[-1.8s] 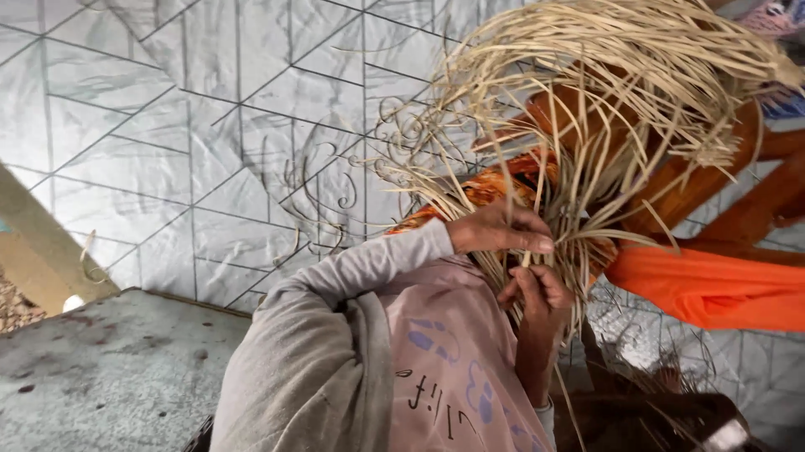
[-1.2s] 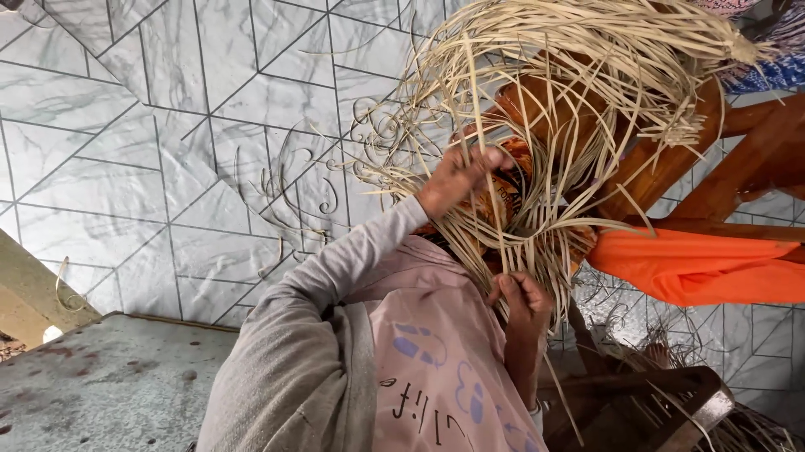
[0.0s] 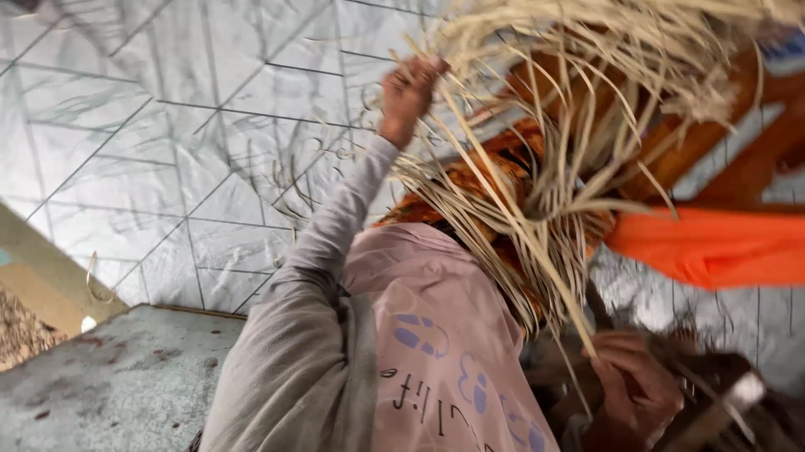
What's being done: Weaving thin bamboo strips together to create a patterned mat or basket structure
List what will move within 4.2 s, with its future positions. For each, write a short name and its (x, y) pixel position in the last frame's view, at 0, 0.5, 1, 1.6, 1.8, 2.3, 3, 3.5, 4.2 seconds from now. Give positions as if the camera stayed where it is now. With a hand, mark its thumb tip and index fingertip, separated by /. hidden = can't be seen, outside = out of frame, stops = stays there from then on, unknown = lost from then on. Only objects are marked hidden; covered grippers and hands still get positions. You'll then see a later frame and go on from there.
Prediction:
partly woven bundle of bamboo strips: (538, 221) (538, 221) (555, 182) (537, 189) (540, 188) (538, 189) (545, 192) (548, 195) (535, 190)
single long bamboo strip: (512, 208) (619, 178) hidden hidden hidden hidden hidden hidden hidden
left hand: (430, 57)/(442, 72) (425, 93)/(409, 55) (543, 174)/(527, 185) (515, 176)/(507, 181) (523, 180)/(516, 184) (518, 188)/(518, 185) (525, 185)/(521, 189) (526, 184)/(524, 192) (512, 187)/(511, 192)
right hand: (593, 361)/(592, 352) (586, 240)/(581, 235) (562, 184)/(560, 184) (559, 184)/(564, 179) (555, 181)/(554, 178) (539, 192)/(544, 191) (547, 204)/(548, 218) (555, 199)/(549, 198) (534, 192)/(540, 172)

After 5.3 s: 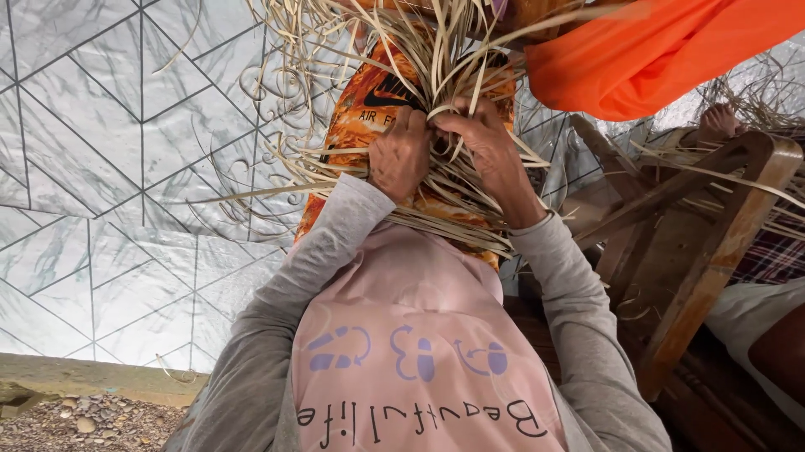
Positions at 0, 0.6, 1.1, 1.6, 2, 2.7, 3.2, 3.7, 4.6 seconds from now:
partly woven bundle of bamboo strips: (436, 127) (437, 129) (443, 131) (441, 129) (443, 125) (445, 129) (452, 108) (456, 118) (457, 113)
left hand: (426, 128)/(419, 127) (417, 121)/(419, 127) (423, 124)/(422, 120) (432, 129)/(424, 128) (426, 127)/(428, 126) (430, 121)/(429, 115) (442, 115)/(430, 122) (435, 118)/(436, 111) (442, 117)/(438, 110)
right hand: (449, 130)/(437, 122) (438, 127)/(451, 123) (436, 135)/(454, 140) (458, 131)/(449, 119) (448, 125)/(451, 110) (459, 132)/(455, 115) (451, 111)/(454, 84) (463, 122)/(456, 102) (458, 108)/(458, 89)

